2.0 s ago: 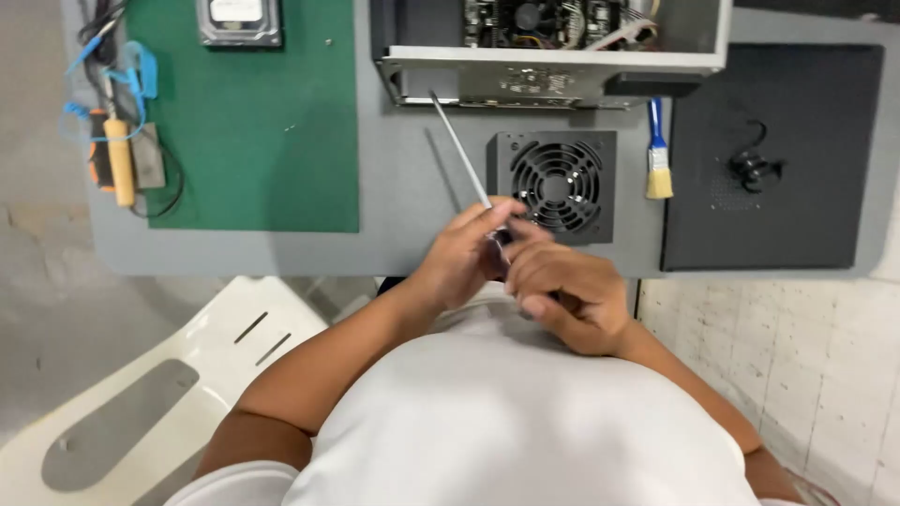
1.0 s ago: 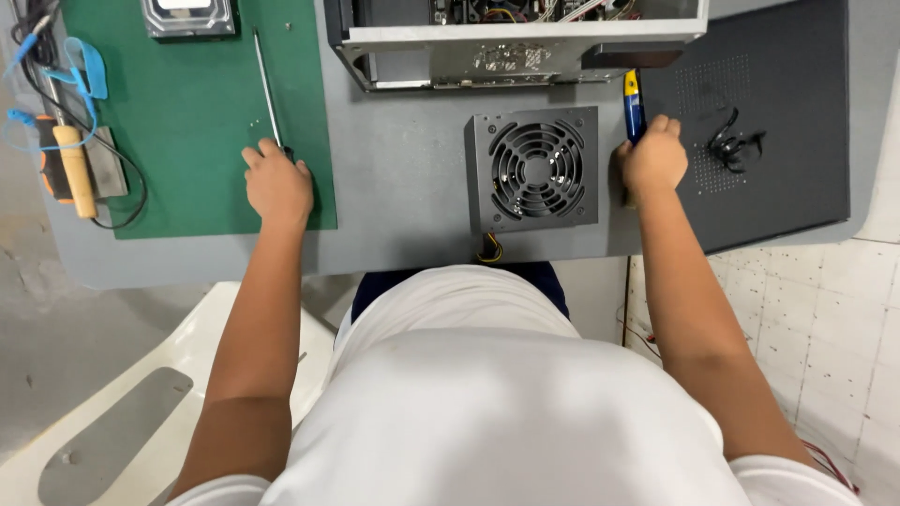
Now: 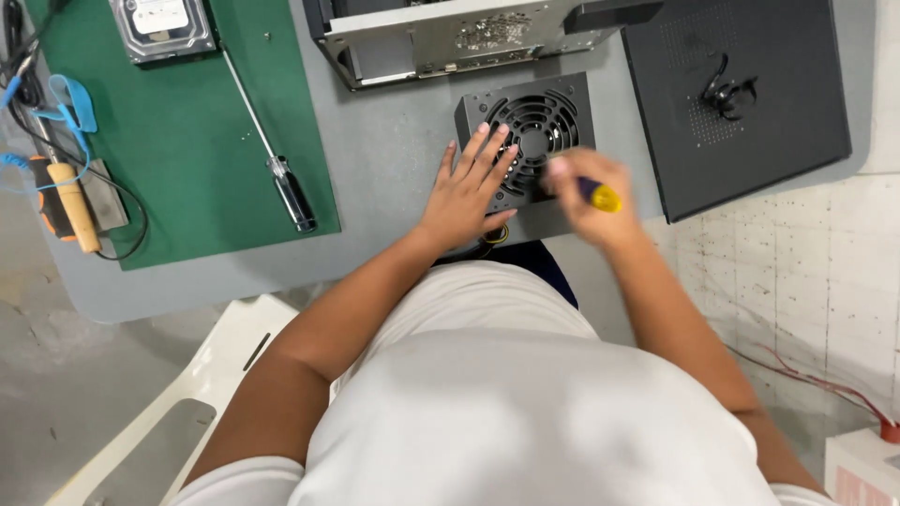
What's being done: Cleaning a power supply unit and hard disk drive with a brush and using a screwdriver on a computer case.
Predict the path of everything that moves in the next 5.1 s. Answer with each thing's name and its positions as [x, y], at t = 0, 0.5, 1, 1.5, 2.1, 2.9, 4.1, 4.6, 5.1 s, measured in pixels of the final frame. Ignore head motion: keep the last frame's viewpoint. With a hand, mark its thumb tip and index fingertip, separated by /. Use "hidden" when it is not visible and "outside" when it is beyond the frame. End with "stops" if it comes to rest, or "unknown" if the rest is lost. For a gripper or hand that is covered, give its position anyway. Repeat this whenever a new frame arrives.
blue and yellow paintbrush: [588, 190] [514, 186] [539, 153] [571, 161] [578, 175] [538, 229] [564, 182] [558, 173] [540, 154]
left hand: [511, 211]/[517, 146] [506, 216]/[486, 140] [501, 218]/[486, 151] [499, 216]/[485, 147] [502, 215]/[487, 147] [499, 218]/[482, 147] [496, 216]/[479, 146] stops
right hand: [550, 161]/[552, 182] [485, 175]/[491, 192] [511, 147]/[510, 164] [555, 151]/[554, 160] [570, 153]/[569, 183] [508, 212]/[517, 231] [536, 171]/[538, 191] [505, 162]/[512, 193] [498, 140]/[504, 174]

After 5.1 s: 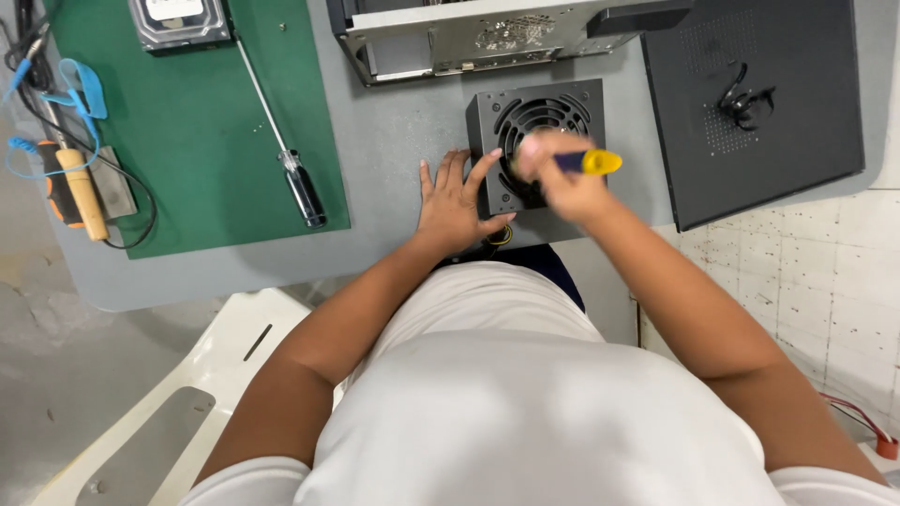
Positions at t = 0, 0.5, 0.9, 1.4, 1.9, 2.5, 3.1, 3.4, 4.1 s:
blue and yellow paintbrush: [568, 162] [553, 93] [541, 111] [559, 144] [650, 125] [611, 138] [634, 236] [626, 298] [652, 286]
black power supply unit: [539, 148] [535, 150] [535, 153] [537, 155] [548, 150] [555, 154] [564, 211] [537, 252] [549, 248]
left hand: [508, 219]/[494, 147] [507, 216]/[493, 148] [505, 221]/[491, 150] [502, 221]/[492, 149] [504, 217]/[489, 144] [507, 224]/[487, 143] [529, 260]/[491, 194] [492, 239]/[467, 204] [550, 295]/[494, 244]
right hand: [522, 144]/[525, 179] [524, 77]/[526, 113] [517, 83]/[531, 112] [519, 130]/[517, 152] [639, 87]/[613, 125] [581, 130]/[580, 137] [617, 219]/[620, 170] [602, 282]/[617, 244] [632, 269]/[613, 255]

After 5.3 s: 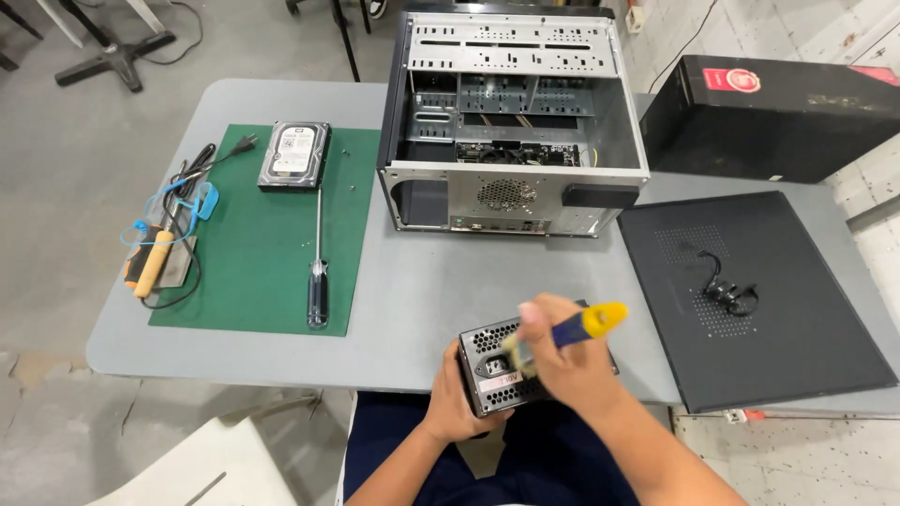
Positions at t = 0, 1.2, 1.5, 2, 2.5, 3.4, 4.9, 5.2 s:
blue and yellow paintbrush: [565, 333] [558, 352] [565, 348] [533, 351] [511, 373] [537, 410] [589, 356] [603, 340]
right hand: [525, 311]/[516, 349] [515, 342]/[542, 356] [511, 380]/[527, 350] [511, 370]/[493, 360] [514, 385]/[515, 377] [497, 411]/[498, 411] [519, 358]/[515, 370] [554, 323]/[562, 354]

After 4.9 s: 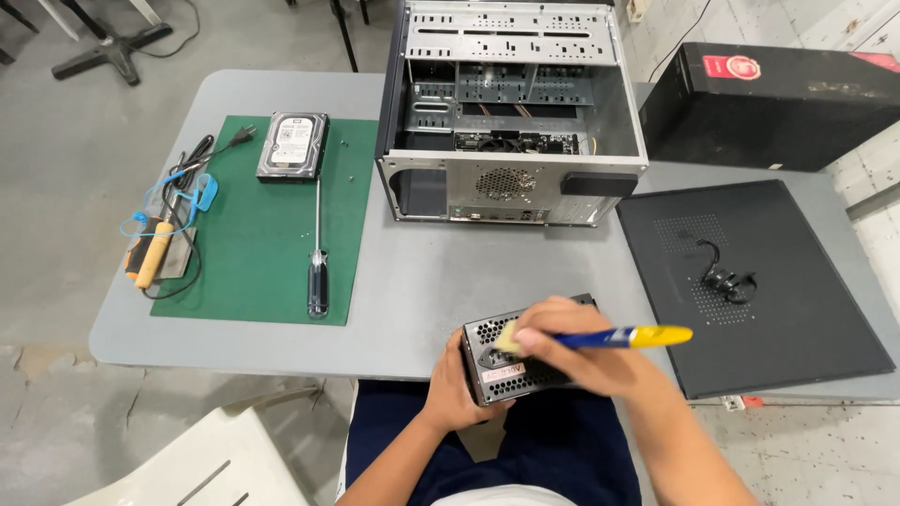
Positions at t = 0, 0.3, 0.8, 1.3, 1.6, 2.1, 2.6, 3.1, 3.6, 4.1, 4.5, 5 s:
blue and yellow paintbrush: [591, 339] [604, 323] [651, 311] [597, 330] [588, 362] [568, 353] [552, 382] [554, 356] [652, 332] [590, 371] [561, 395] [558, 387]
right hand: [521, 340]/[517, 354] [556, 307]/[563, 337] [595, 298]/[589, 330] [566, 304]/[584, 335] [525, 348]/[529, 379] [505, 352]/[510, 391] [490, 374]/[526, 392] [522, 340]/[546, 358] [611, 309]/[640, 352] [530, 355]/[544, 375] [497, 384]/[514, 398] [509, 373]/[536, 386]

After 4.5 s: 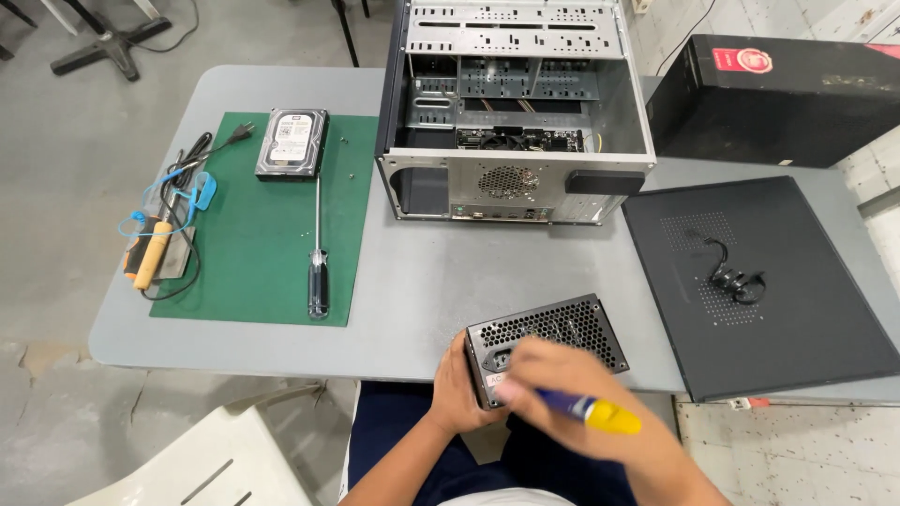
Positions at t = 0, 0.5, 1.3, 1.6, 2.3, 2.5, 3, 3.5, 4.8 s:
blue and yellow paintbrush: [565, 403] [562, 395] [615, 331] [597, 424] [587, 352] [591, 341] [613, 318] [562, 352] [569, 417]
right hand: [499, 392]/[517, 405] [511, 380]/[539, 393] [561, 322]/[573, 346] [518, 394]/[516, 366] [539, 363]/[547, 350] [566, 353]/[565, 340] [587, 336]/[589, 322] [528, 363]/[529, 357] [529, 427]/[522, 418]

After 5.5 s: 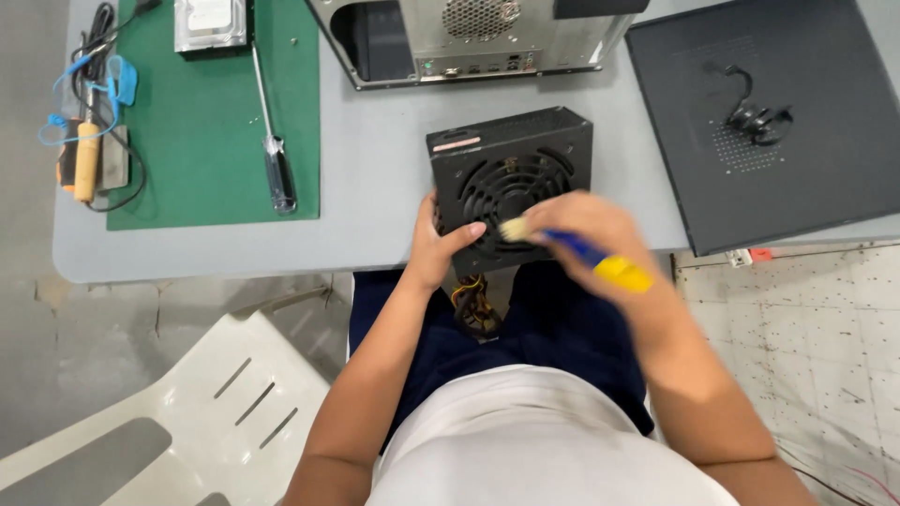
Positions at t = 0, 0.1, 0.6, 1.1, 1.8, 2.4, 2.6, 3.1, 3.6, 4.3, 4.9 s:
blue and yellow paintbrush: [577, 249] [618, 221] [524, 240] [520, 281] [629, 202] [637, 207] [615, 216] [610, 213] [742, 238] [594, 120] [580, 66]
black power supply unit: [510, 193] [508, 184] [505, 171] [504, 164] [504, 170] [506, 166] [506, 167] [504, 169] [498, 181] [497, 154] [475, 169]
left hand: [498, 215]/[460, 173] [499, 203]/[456, 177] [484, 178]/[447, 178] [477, 171]/[442, 181] [476, 176]/[449, 183] [474, 179]/[445, 184] [480, 177]/[450, 180] [483, 177]/[451, 181] [456, 175]/[438, 186] [438, 238]/[371, 148] [462, 221]/[398, 133]
right hand: [529, 235]/[527, 230] [566, 209]/[563, 209] [512, 248]/[510, 239] [473, 258]/[466, 253] [601, 203]/[589, 192] [574, 210]/[573, 211] [548, 225]/[551, 226] [545, 224]/[551, 223] [654, 190]/[628, 209] [520, 223]/[546, 145] [524, 52]/[495, 109]

